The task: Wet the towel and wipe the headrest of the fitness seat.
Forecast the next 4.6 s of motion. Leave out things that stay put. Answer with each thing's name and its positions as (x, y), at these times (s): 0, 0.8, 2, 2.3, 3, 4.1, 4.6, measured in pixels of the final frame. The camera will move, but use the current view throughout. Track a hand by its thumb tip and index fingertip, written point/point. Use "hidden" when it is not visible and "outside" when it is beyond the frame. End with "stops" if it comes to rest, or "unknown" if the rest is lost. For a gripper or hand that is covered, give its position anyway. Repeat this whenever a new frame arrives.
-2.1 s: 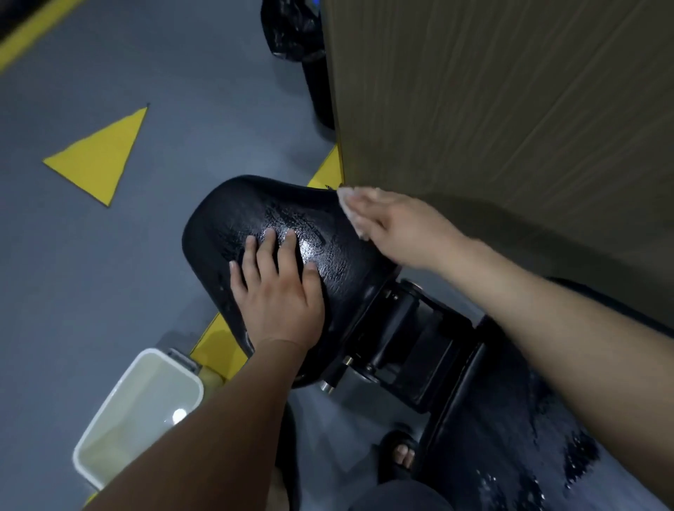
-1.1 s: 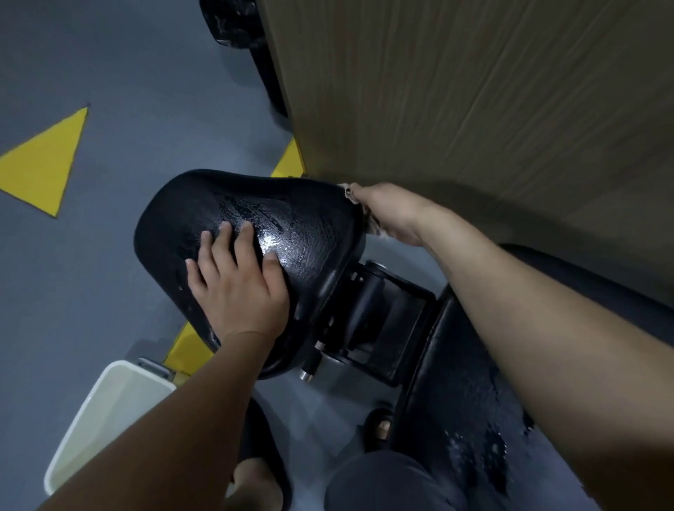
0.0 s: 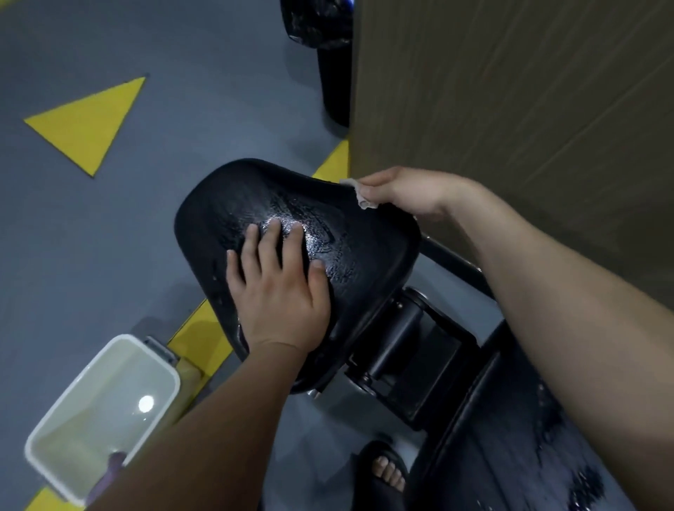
small white towel: (361, 194) (335, 186) (257, 161) (305, 176) (234, 169) (272, 198) (273, 213)
left hand: (311, 258)/(291, 227) (311, 257)/(292, 228) (311, 259)/(292, 227) (312, 259)/(293, 228) (310, 260)/(291, 227) (246, 216)/(251, 194) (261, 226)/(271, 196)
right hand: (356, 191)/(349, 206) (307, 183)/(331, 194) (243, 162)/(255, 177) (303, 176)/(311, 184) (224, 168)/(223, 164) (322, 215)/(313, 211) (315, 257)/(330, 225)

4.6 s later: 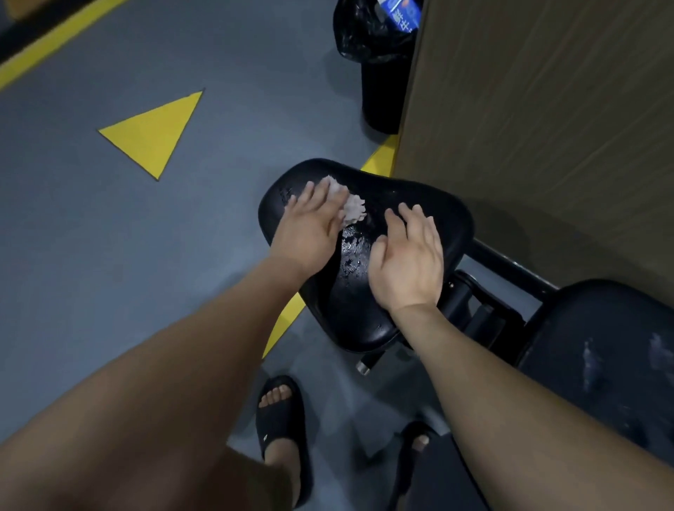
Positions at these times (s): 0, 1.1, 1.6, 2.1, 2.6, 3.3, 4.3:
small white towel: (345, 202) (390, 227) (411, 243) (360, 260) (312, 228) (301, 227) (323, 227)
left hand: (336, 213)/(343, 188) (382, 238)/(387, 205) (400, 260)/(409, 224) (358, 277)/(356, 240) (317, 243)/(299, 215) (311, 239)/(283, 216) (314, 241)/(317, 207)
right hand: (387, 236)/(396, 212) (432, 263)/(426, 236) (440, 258)/(430, 242) (422, 273)/(426, 241) (364, 252)/(380, 225) (359, 244)/(378, 209) (360, 242)/(378, 210)

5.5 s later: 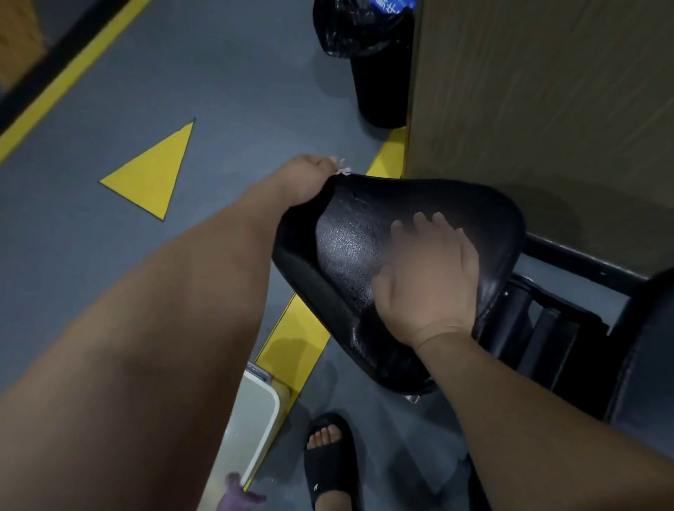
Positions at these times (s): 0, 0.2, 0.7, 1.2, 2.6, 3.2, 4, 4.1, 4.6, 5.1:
small white towel: (341, 168) (310, 180) (312, 186) (341, 171) (286, 228) (288, 267) (309, 284) (328, 309) (339, 321) (329, 297)
left hand: (338, 159)/(338, 170) (306, 181)/(313, 188) (309, 182)/(305, 171) (343, 169)/(349, 176) (285, 229)/(266, 217) (294, 270)/(289, 259) (310, 291)/(296, 280) (329, 312)/(301, 296) (342, 325)/(306, 308) (333, 315)/(314, 280)

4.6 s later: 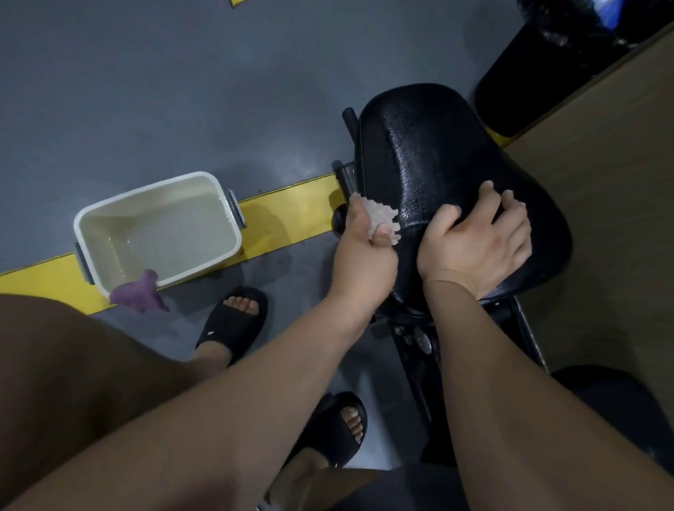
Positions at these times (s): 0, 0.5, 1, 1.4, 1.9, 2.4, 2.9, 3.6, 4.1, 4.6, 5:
small white towel: (377, 219) (390, 193) (394, 169) (390, 216) (384, 242) (375, 246) (388, 281) (380, 283) (383, 256) (376, 153) (377, 138)
left hand: (380, 223)/(356, 187) (380, 209)/(389, 169) (371, 199)/(403, 142) (378, 238)/(391, 183) (381, 257)/(378, 210) (375, 249)/(356, 218) (391, 287)/(359, 247) (381, 287)/(354, 257) (388, 268)/(363, 232) (375, 165)/(359, 133) (378, 144)/(363, 112)

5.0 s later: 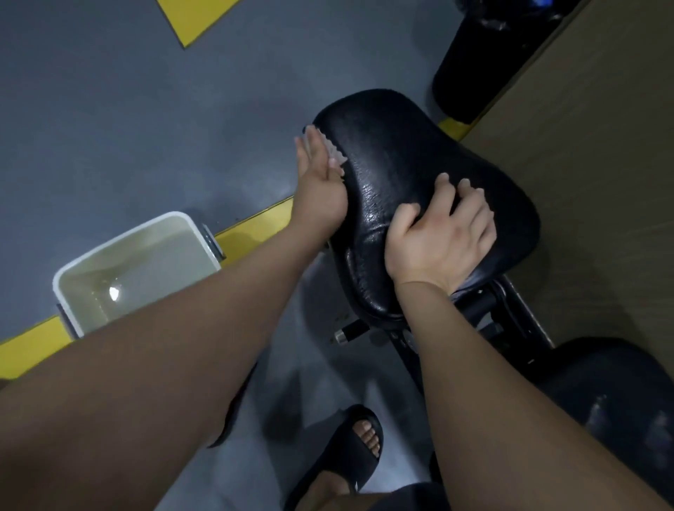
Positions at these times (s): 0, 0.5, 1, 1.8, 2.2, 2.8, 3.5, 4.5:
small white towel: (329, 151) (353, 156) (373, 163) (397, 191) (436, 245) (486, 222) (395, 292) (586, 486)
left hand: (330, 157)/(311, 129) (362, 163)/(353, 128) (387, 186)/(401, 147) (415, 217)/(429, 176) (444, 279)/(473, 240) (498, 249)/(524, 217) (380, 325)/(439, 284) (538, 463)/(571, 460)
right hand: (423, 207)/(452, 180) (423, 206)/(452, 181) (423, 208)/(451, 183) (440, 284)/(493, 242) (499, 289)/(518, 241) (499, 270)/(541, 235) (503, 319)/(503, 332) (623, 495)/(650, 492)

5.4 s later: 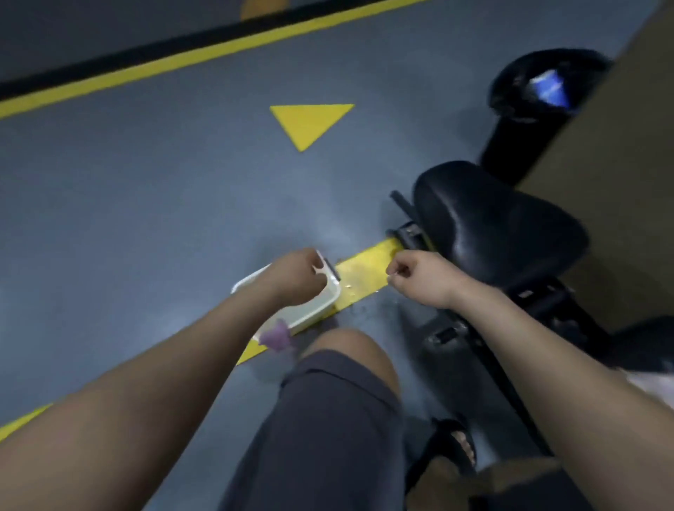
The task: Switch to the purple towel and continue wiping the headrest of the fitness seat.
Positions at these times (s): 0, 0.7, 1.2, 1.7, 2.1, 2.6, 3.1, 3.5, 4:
small purple towel: (276, 336) (275, 328) (310, 243) (533, 266) (614, 253) (550, 251) (562, 231) (586, 224) (594, 228)
left hand: (319, 273)/(320, 264) (269, 335)/(265, 334) (300, 241)/(302, 233) (498, 252)/(492, 250) (487, 238)/(492, 234) (486, 233)/(480, 219) (494, 216)/(487, 203) (503, 223)/(491, 207) (499, 224)/(488, 207)
right hand: (391, 277)/(391, 278) (278, 324)/(279, 323) (329, 253)/(331, 245) (536, 248)/(515, 251) (601, 262)/(590, 258) (528, 272)/(524, 255) (551, 256)/(548, 245) (571, 239)/(563, 235) (579, 242)/(571, 238)

